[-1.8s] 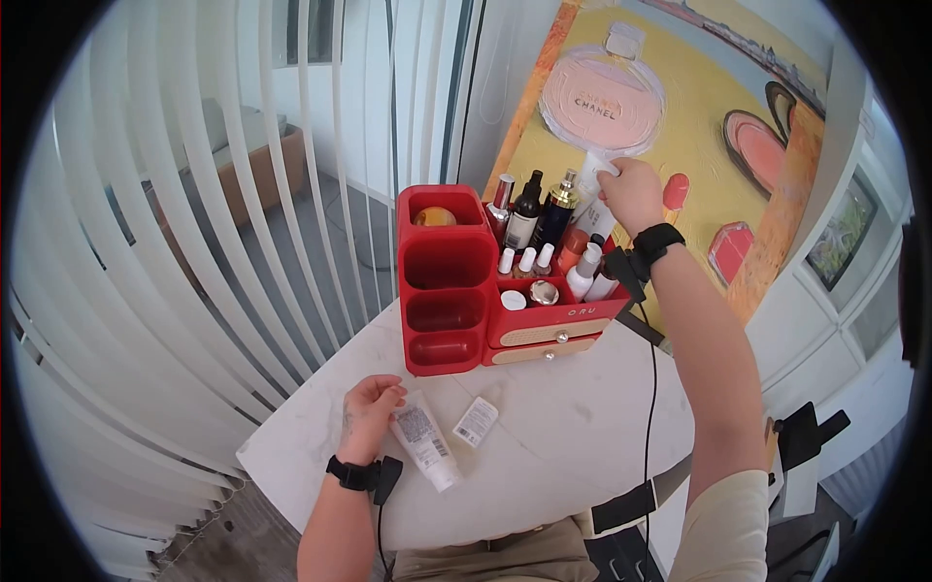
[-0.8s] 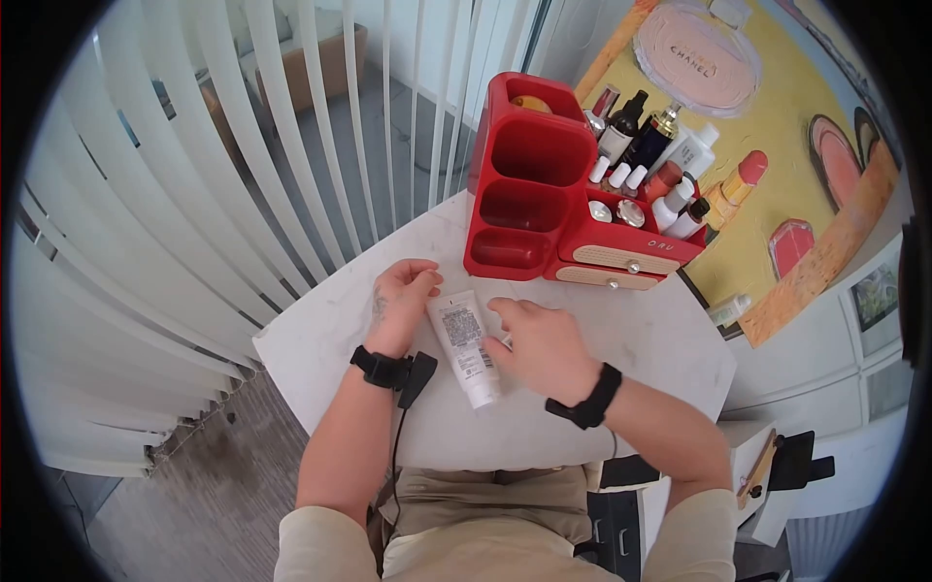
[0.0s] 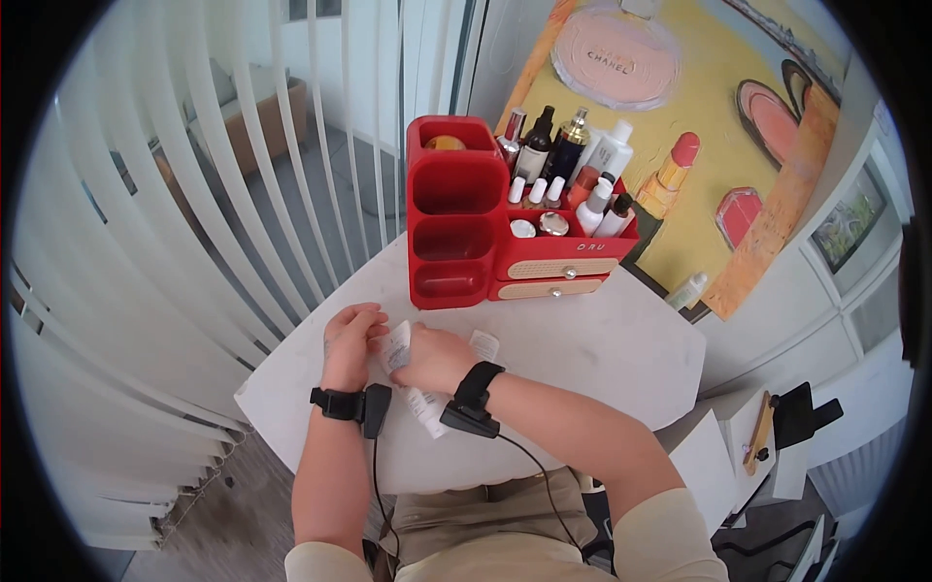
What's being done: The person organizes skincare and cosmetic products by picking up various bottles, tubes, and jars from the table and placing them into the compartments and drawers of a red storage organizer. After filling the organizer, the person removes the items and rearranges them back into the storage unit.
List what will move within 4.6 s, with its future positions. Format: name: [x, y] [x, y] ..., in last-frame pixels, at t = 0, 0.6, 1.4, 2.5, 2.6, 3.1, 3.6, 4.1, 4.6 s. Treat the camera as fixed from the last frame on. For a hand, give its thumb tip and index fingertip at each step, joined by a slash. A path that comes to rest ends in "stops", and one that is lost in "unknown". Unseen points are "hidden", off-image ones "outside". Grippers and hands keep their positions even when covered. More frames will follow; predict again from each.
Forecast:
white tube with printed text: [412, 378] [646, 142] [619, 135] [609, 138] [615, 131] [636, 281] [558, 361] [546, 366] [546, 368]
left hand: [371, 311]/[378, 307] [362, 305]/[369, 302] [375, 310]/[381, 307] [383, 313]/[390, 309] [384, 312]/[390, 309] [407, 323]/[413, 316] [428, 343]/[428, 334] [448, 362]/[442, 342] [498, 365]/[479, 329]
right hand: [403, 371]/[417, 341] [668, 148]/[660, 145] [633, 126]/[631, 126] [624, 131]/[622, 134] [629, 121]/[628, 126] [674, 257]/[659, 262] [592, 346]/[579, 353] [581, 347]/[569, 354] [593, 317]/[585, 334]

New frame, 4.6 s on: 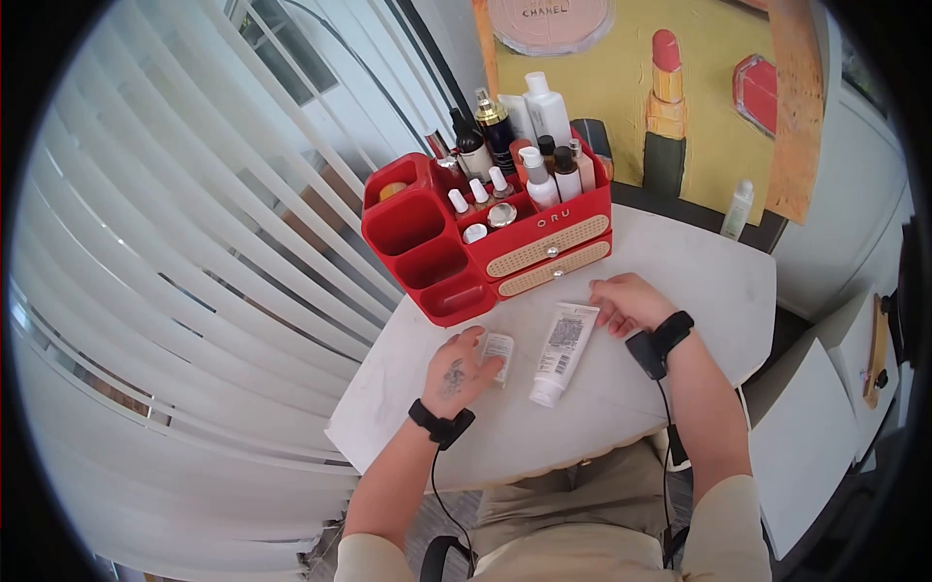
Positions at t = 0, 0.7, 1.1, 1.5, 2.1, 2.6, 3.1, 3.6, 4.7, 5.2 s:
white tube with printed text: [562, 351] [562, 351] [562, 351] [562, 351] [562, 351] [562, 351] [562, 351] [547, 352] [491, 287] [517, 271]
small clear bottle with white label: [497, 356] [493, 359] [460, 370] [454, 368] [456, 156] [468, 171] [460, 169] stops
red drawer with woven front: [548, 246] [548, 246] [548, 246] [548, 246] [548, 246] [548, 246] [548, 246] [548, 246] [569, 283] [569, 289]
left hand: [499, 362]/[480, 333] [508, 348]/[489, 324] [476, 367]/[466, 355] [466, 370]/[461, 357] [454, 145]/[438, 133] [466, 163]/[460, 146] [569, 376]/[554, 324] [534, 393]/[528, 349] [478, 327]/[470, 285] [513, 292]/[505, 256]
right hand: [594, 287]/[598, 305] [617, 266]/[616, 289] [617, 274]/[609, 283] [615, 276]/[609, 285] [618, 276]/[608, 283] [616, 278]/[608, 283] [615, 279]/[607, 285] [604, 274]/[601, 286] [578, 281]/[569, 301] [577, 287]/[568, 309]

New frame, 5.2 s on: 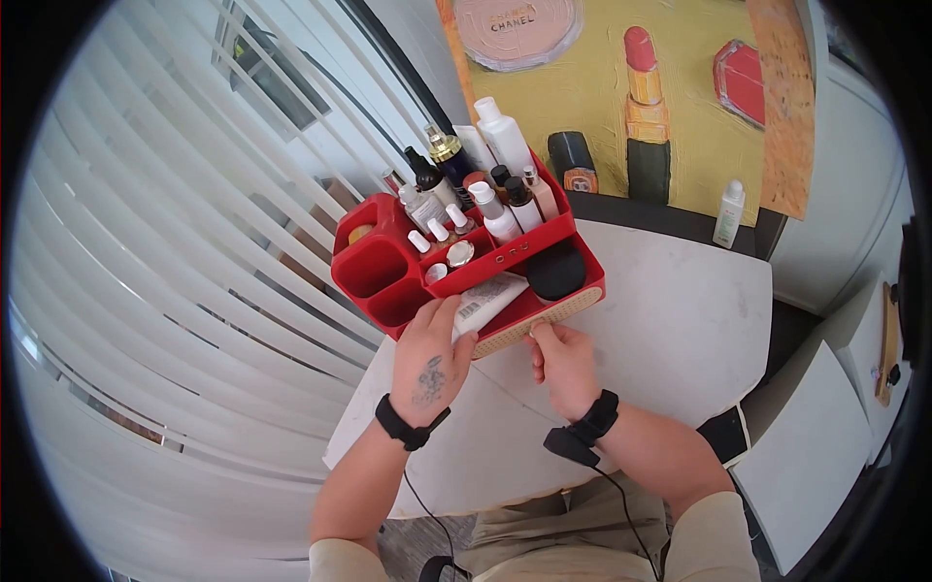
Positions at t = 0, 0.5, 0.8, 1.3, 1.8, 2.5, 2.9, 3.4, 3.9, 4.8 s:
red drawer with woven front: [536, 322] [537, 319] [531, 317] [529, 310] [517, 301] [515, 279] stops
left hand: [466, 335]/[457, 299] [477, 324]/[478, 294] [399, 353]/[399, 338] [397, 361]/[402, 350] [403, 366]/[410, 357] [382, 360]/[391, 349] [350, 366]/[368, 350] [371, 359]/[381, 349] stops
right hand: [538, 323]/[531, 344] [534, 321]/[529, 344] [533, 316]/[531, 342] [533, 311]/[534, 332] [524, 315]/[523, 315] [626, 253]/[626, 243] [651, 255]/[644, 259] [651, 276]/[648, 271] [650, 277]/[648, 271] [628, 275]/[624, 268]

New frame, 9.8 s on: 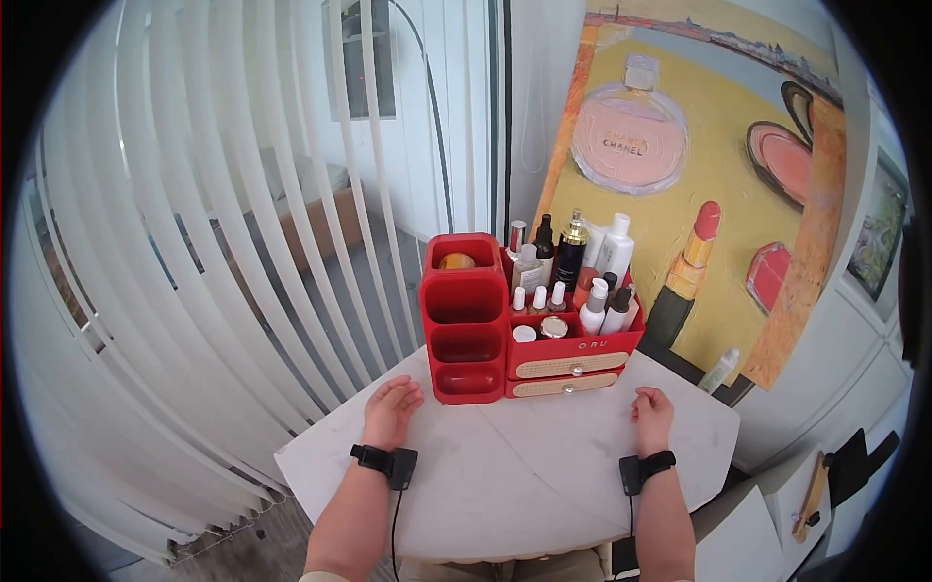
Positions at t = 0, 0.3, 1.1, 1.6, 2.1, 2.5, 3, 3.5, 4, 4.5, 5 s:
white pump bottle: [593, 308] [593, 308] [593, 308] [593, 308] [593, 308] [596, 306] [594, 307] [625, 364] [539, 444] [525, 435] [525, 435]
brown bottle with black cap and white label: [616, 313] [616, 313] [616, 313] [616, 313] [616, 313] [617, 300] [606, 308] [620, 399] [549, 451] [536, 437] [536, 437]
left hand: [401, 386]/[407, 379] [401, 386]/[408, 379] [402, 387]/[408, 380] [400, 386]/[407, 378] [399, 385]/[406, 379] [399, 385]/[405, 379] [401, 386]/[406, 379] [400, 387]/[406, 379] [403, 387]/[408, 379] [425, 399]/[434, 394] [478, 438]/[492, 431]
right hand: [643, 396]/[636, 393] [642, 396]/[635, 393] [643, 396]/[637, 394] [639, 335]/[649, 319] [590, 293]/[603, 276] [597, 292]/[613, 285] [590, 300]/[607, 279] [647, 346]/[645, 329] [543, 425]/[547, 417] [556, 422]/[560, 407] [558, 433]/[555, 420]

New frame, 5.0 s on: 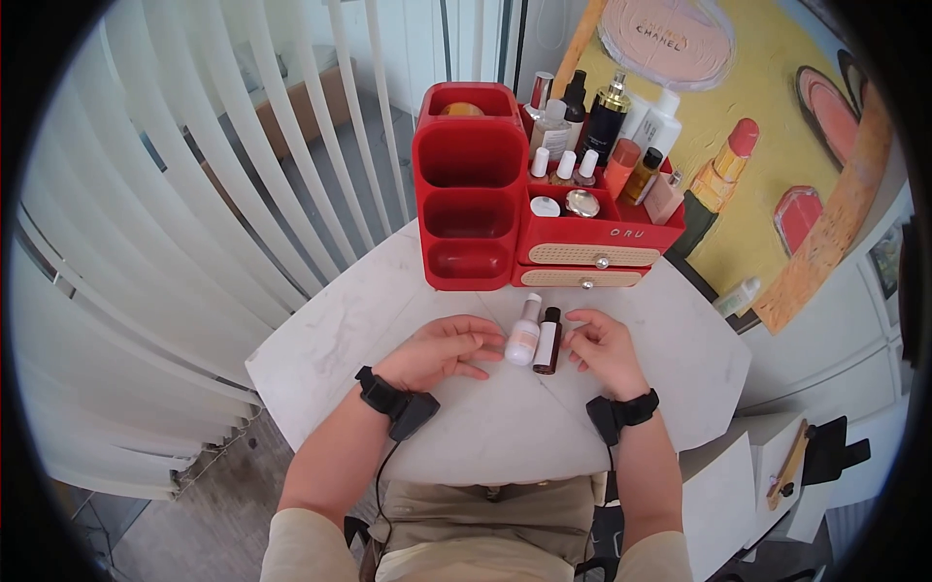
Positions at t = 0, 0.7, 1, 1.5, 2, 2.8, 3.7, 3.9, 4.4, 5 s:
coral nail polish with white cap: [539, 167] [539, 167] [539, 167] [539, 167] [539, 167] [542, 171] [525, 164] [540, 144] [467, 320] [487, 330]
left hand: [478, 338]/[495, 329] [476, 336]/[495, 330] [482, 346]/[499, 337] [491, 354]/[509, 343] [482, 337]/[497, 325] [580, 194]/[590, 163] [565, 144]/[577, 128] [580, 108]/[578, 96] [460, 307]/[460, 308] [484, 335]/[479, 309]
right hand: [573, 338]/[569, 320] [625, 306]/[621, 300] [585, 326]/[578, 319] [584, 327]/[576, 320] [592, 321]/[584, 317] stops

